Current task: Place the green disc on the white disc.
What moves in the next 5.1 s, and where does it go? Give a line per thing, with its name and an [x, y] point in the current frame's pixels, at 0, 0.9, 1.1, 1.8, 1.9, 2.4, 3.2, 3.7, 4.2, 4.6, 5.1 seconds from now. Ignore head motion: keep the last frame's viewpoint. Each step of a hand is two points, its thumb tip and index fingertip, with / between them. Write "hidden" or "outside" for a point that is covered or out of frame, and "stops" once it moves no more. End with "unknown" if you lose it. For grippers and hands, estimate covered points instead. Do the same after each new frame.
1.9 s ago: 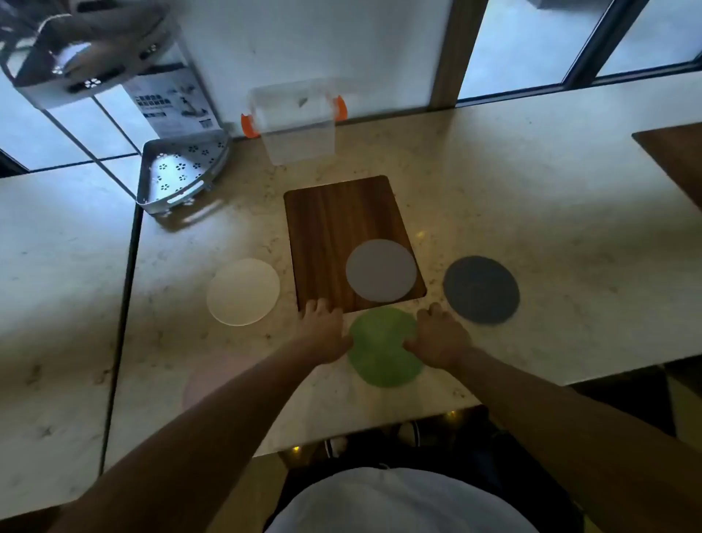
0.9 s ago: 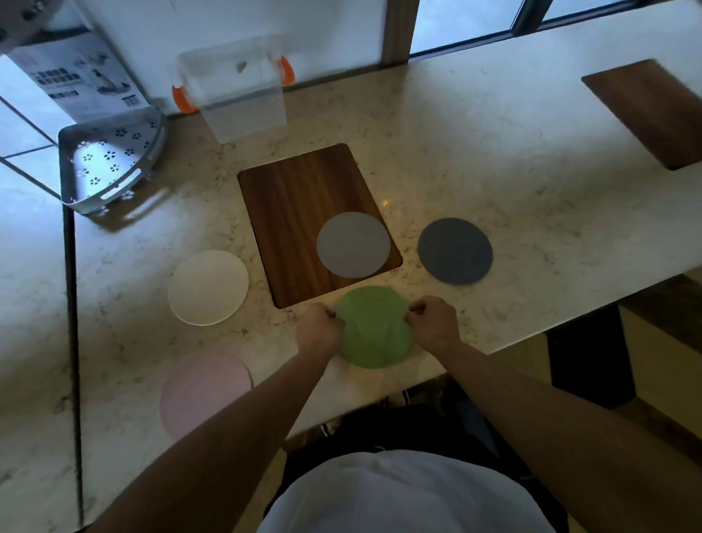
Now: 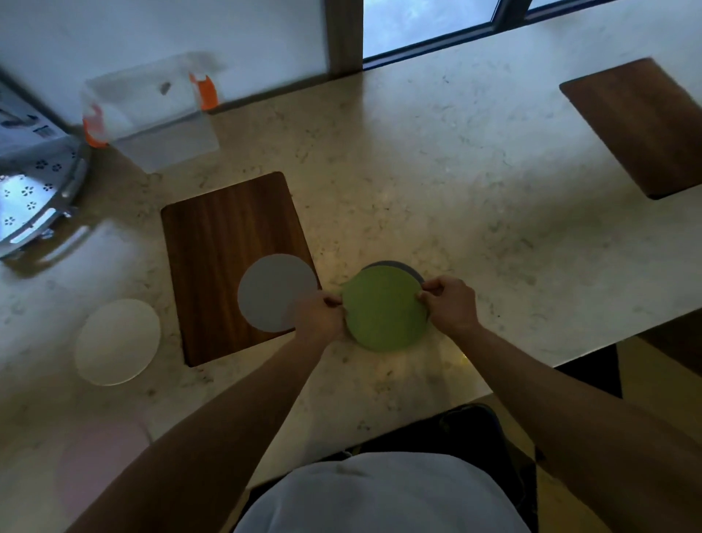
green disc: [385, 308] [391, 300] [390, 300] [380, 298] [363, 295] [285, 293] [273, 291] [272, 291] [273, 291] [271, 290] [257, 297]
left hand: [343, 308]/[341, 302] [349, 301]/[353, 308] [350, 302]/[354, 310] [340, 296]/[343, 291] [326, 294]/[329, 291] [244, 303]/[245, 299] [233, 300]/[235, 294] [234, 300]/[245, 301] [236, 303]/[246, 304] [237, 300]/[237, 295] [225, 314]/[222, 306]
right hand: [419, 293]/[422, 288] [424, 283]/[425, 282] [425, 282]/[424, 283] [410, 280]/[413, 276] [398, 275]/[400, 272] [317, 270]/[320, 270] [307, 269]/[311, 266] [306, 269]/[309, 275] [311, 270]/[306, 279] [306, 272]/[308, 281] [283, 273]/[287, 277]

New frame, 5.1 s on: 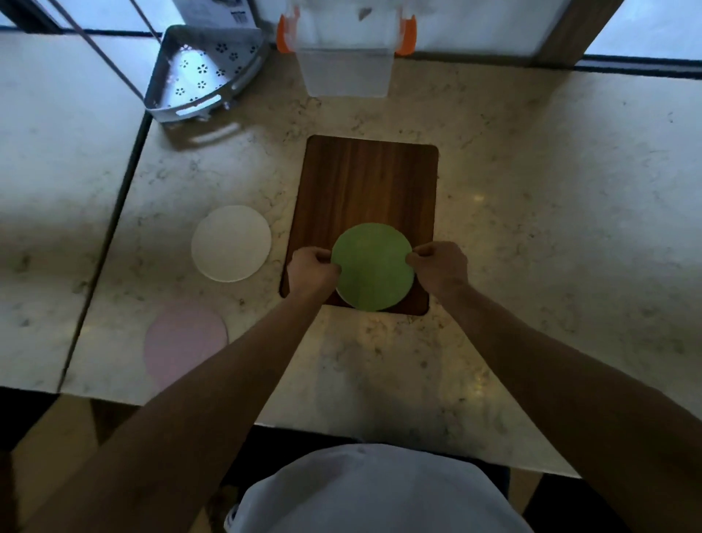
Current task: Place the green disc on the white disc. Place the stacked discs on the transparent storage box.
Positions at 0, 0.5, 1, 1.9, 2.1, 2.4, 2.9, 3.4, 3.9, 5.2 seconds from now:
green disc: [373, 266] [290, 295] [192, 337] [170, 349] [173, 349] [173, 348] [175, 345] [193, 285] [221, 239] [223, 243]
left hand: [338, 268]/[335, 258] [247, 292]/[251, 284] [152, 337]/[155, 329] [133, 352]/[136, 346] [133, 356]/[138, 355] [132, 358]/[131, 367] [137, 344]/[140, 340] [161, 288]/[159, 275] [188, 243]/[188, 230] [185, 241]/[190, 245]
right hand: [406, 255]/[407, 260] [322, 284]/[324, 287] [226, 323]/[228, 328] [205, 333]/[206, 337] [211, 334]/[208, 341] [215, 332]/[214, 342] [212, 331]/[217, 340] [225, 272]/[227, 275] [254, 226]/[259, 226] [264, 233]/[258, 246]

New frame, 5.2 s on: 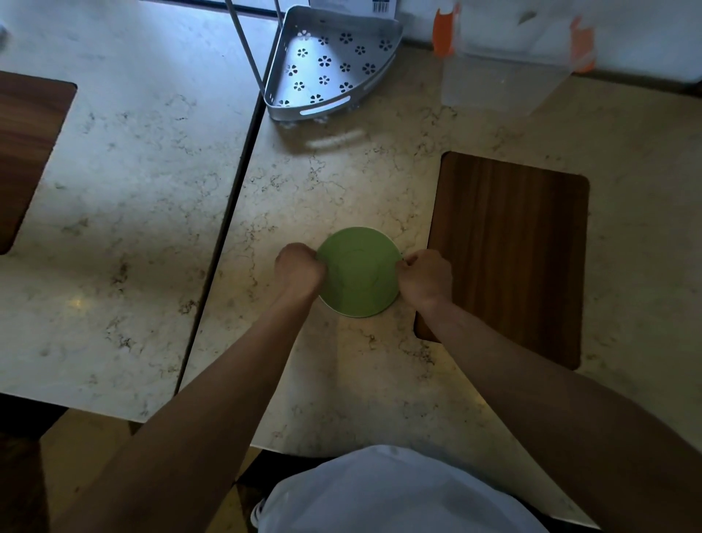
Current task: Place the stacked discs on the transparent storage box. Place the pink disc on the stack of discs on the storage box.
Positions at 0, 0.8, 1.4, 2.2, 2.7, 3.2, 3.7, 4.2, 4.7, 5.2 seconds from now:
green disc: [359, 271] [363, 269] [462, 204] outside outside [526, 2] [517, 14] [517, 13] outside outside
left hand: [315, 266]/[320, 270] [326, 256]/[326, 254] [418, 185]/[417, 183] outside outside [483, 1]/outside [474, 3]/outside outside outside outside
right hand: [403, 264]/[401, 280] [402, 265]/[406, 271] [508, 196]/[512, 199] outside outside [567, 7]/outside [564, 3]/outside outside outside outside

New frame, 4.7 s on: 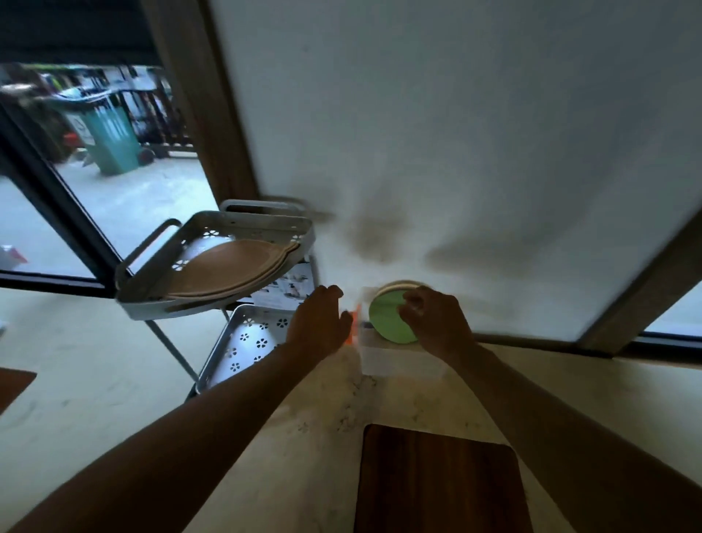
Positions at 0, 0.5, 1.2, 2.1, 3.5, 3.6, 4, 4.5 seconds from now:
peach-pink lettered discs with hanging tabs: [226, 268] [226, 268] [235, 264] [268, 264] [412, 302] [412, 300] [406, 312] [402, 314]
left hand: [347, 310]/[340, 292] [264, 320]/[262, 314] [206, 296]/[212, 281] [284, 339]/[263, 309] [373, 280]/[374, 278] [374, 278]/[376, 275] [372, 290]/[376, 286] [372, 290]/[377, 285]
right hand: [400, 305]/[403, 296] [309, 292]/[317, 304] [254, 264]/[266, 281] [277, 246]/[280, 284] [454, 274]/[449, 268] [451, 277]/[448, 271] [437, 296]/[437, 293] [432, 298]/[431, 293]

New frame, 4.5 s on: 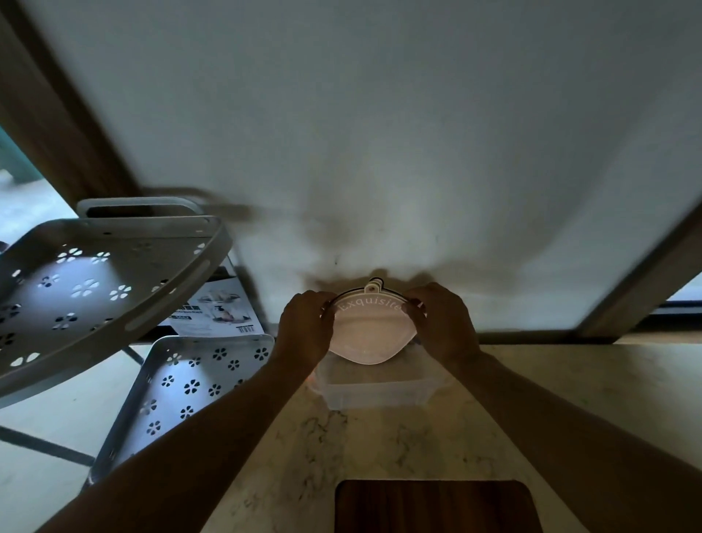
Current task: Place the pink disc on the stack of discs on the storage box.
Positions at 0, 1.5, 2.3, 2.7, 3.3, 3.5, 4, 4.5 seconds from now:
left hand: [329, 304]/[334, 295] [333, 313]/[338, 304] [335, 307]/[338, 298] [343, 314]/[341, 301] [339, 306]/[339, 298] [338, 309]/[340, 302] [339, 308]/[340, 300] [348, 324]/[345, 308]

